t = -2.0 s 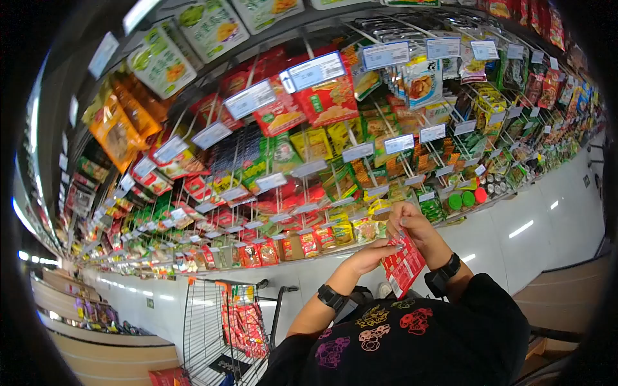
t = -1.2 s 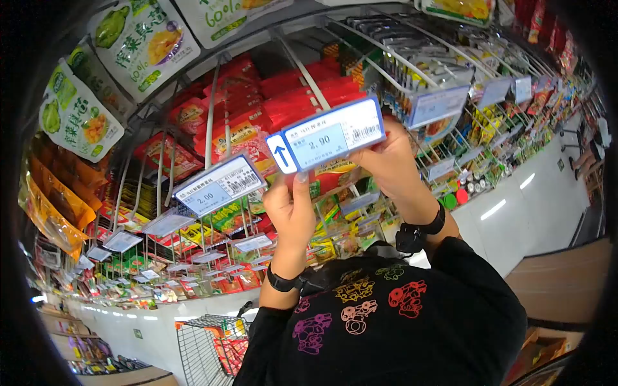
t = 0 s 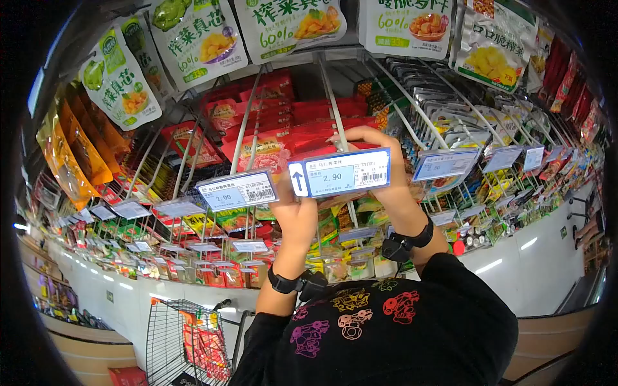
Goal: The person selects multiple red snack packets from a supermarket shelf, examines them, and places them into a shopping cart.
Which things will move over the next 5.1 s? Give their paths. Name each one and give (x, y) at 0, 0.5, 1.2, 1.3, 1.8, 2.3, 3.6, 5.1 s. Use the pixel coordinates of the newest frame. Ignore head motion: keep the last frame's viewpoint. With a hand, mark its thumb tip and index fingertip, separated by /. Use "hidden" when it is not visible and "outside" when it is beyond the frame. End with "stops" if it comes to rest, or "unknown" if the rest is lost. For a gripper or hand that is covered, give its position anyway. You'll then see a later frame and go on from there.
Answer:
red snack packet with green label: (333, 154) (327, 135) (335, 165) stops
left hand: (309, 179)/(305, 169) (316, 168)/(310, 157) outside outside unknown
right hand: (341, 148)/(339, 143) (351, 134)/(364, 118) (327, 310)/(319, 306) (316, 322)/(308, 317) outside outside outside (208, 371)/(211, 367)

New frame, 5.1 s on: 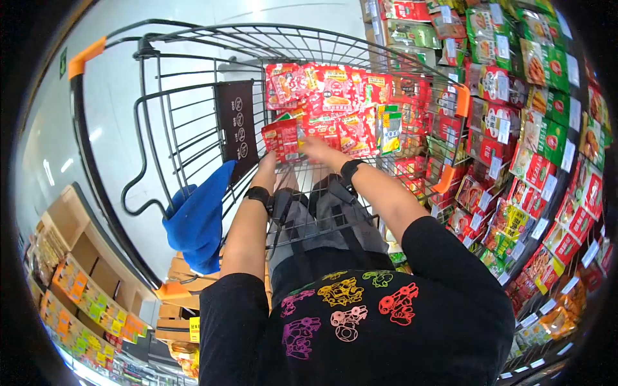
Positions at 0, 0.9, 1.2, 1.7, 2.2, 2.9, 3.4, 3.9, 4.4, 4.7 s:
red snack packet with green label: (283, 140) (299, 144) (339, 197) (369, 310) (394, 337) (405, 339) (435, 333) (474, 326) (482, 326) (482, 322)
left hand: (276, 154)/(276, 156) (304, 157)/(303, 151) (358, 257)/(357, 224) (383, 340)/(391, 314) (407, 344)/(411, 339) (411, 349)/(408, 348) (447, 344)/(445, 341) (481, 339)/(480, 336) (490, 337)/(491, 336) (492, 330)/(494, 329)
right hand: (298, 151)/(300, 145) (317, 139)/(310, 138) (390, 219)/(371, 210) (416, 334)/(401, 324) (428, 368)/(423, 360) (419, 355)/(419, 354) (445, 349)/(444, 349) (478, 343)/(478, 342) (486, 341)/(487, 343) (488, 339)/(490, 340)

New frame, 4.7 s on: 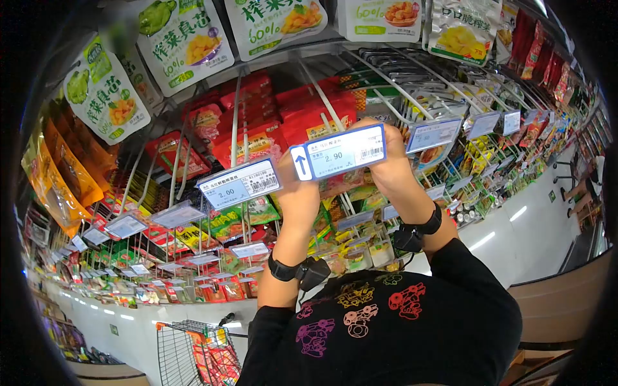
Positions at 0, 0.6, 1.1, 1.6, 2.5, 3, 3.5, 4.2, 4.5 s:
red snack packet with green label: (340, 179) (326, 136) (325, 144) stops
pair of red snack packets with opera mask print: hidden hidden hidden hidden hidden hidden outside (227, 371) (228, 368)
left hand: (311, 159)/(307, 151) (306, 137)/(292, 132) (324, 182)/(311, 162) outside unknown
right hand: (347, 147)/(348, 135) (338, 126)/(345, 117) (354, 154)/(374, 123) outside unknown

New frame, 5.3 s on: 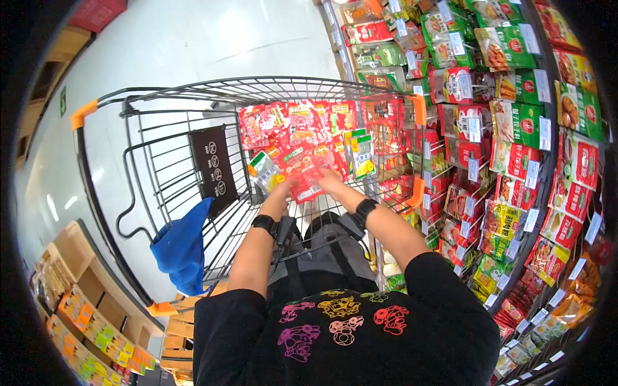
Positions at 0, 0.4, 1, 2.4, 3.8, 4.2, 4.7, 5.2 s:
pair of red snack packets with opera mask print: (301, 174) (374, 226) (446, 374) (415, 381) (450, 366) (456, 354) (477, 344) (501, 330)
left hand: (296, 183)/(296, 183) (348, 267)/(342, 259) outside outside (456, 368)/(458, 364) (463, 355)/(464, 352) (483, 343)/(484, 341) (510, 328)/(514, 324)
right hand: (310, 180)/(312, 173) (397, 244)/(393, 225) (465, 354)/(471, 348) (422, 384)/(425, 377) (453, 364)/(455, 360) (457, 352)/(459, 349) (480, 342)/(481, 339) (506, 331)/(508, 329)

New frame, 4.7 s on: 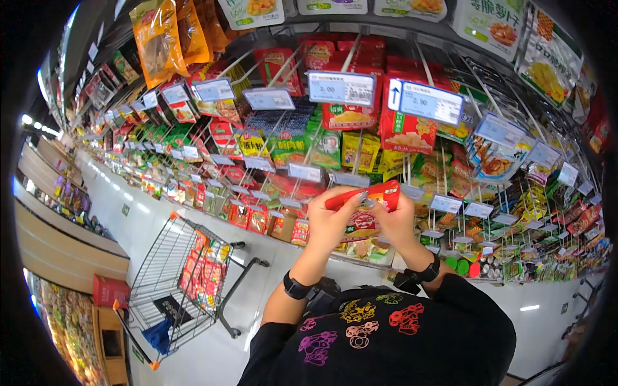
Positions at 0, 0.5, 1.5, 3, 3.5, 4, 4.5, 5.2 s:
pair of red snack packets with opera mask print: (364, 212) (357, 146) (379, 152) (362, 113) (357, 97) (352, 99) stops
left hand: (359, 196)/(359, 192) (339, 109)/(334, 101) (350, 131)/(346, 123) (340, 92)/(341, 86) (337, 94)/(314, 84) (353, 124)/(345, 106) (334, 257)/(334, 252) (251, 358)/(254, 355)
right hand: (370, 201)/(373, 194) (361, 116)/(365, 108) (367, 135)/(381, 129) (354, 89)/(369, 74) (364, 111)/(383, 85) (362, 138)/(362, 111) (355, 244)/(351, 237) (274, 327)/(277, 326)

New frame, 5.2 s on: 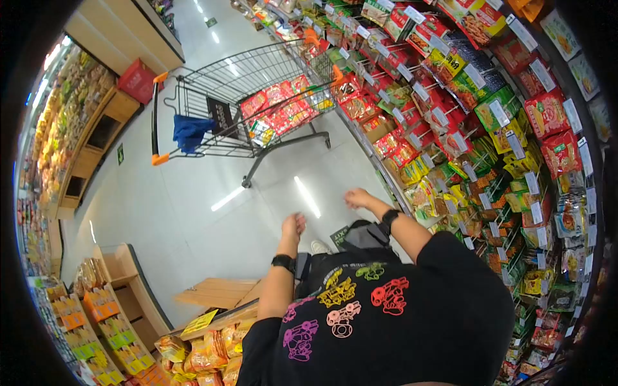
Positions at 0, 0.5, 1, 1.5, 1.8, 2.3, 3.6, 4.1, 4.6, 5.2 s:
red snack packet with opera mask print: hidden (295, 119) (295, 119) (300, 120) (303, 128) (296, 121) (266, 93) (288, 127) (472, 151) (497, 169)
left hand: (295, 213)/(299, 212) (279, 115)/(281, 114) (265, 88)/(272, 92) (279, 104)/(285, 113) (283, 115)/(290, 123) (284, 102)/(286, 110) (198, 97)/(241, 69) (232, 146)/(292, 121) (487, 171)/(485, 131) (527, 165)/(530, 139)
right hand: (344, 198)/(345, 200) (310, 115)/(308, 116) (300, 77)/(300, 82) (298, 98)/(300, 102) (298, 105)/(303, 109) (297, 100)/(301, 100) (290, 127)/(280, 111) (307, 193)/(311, 169) (485, 199)/(498, 186) (530, 192)/(528, 184)

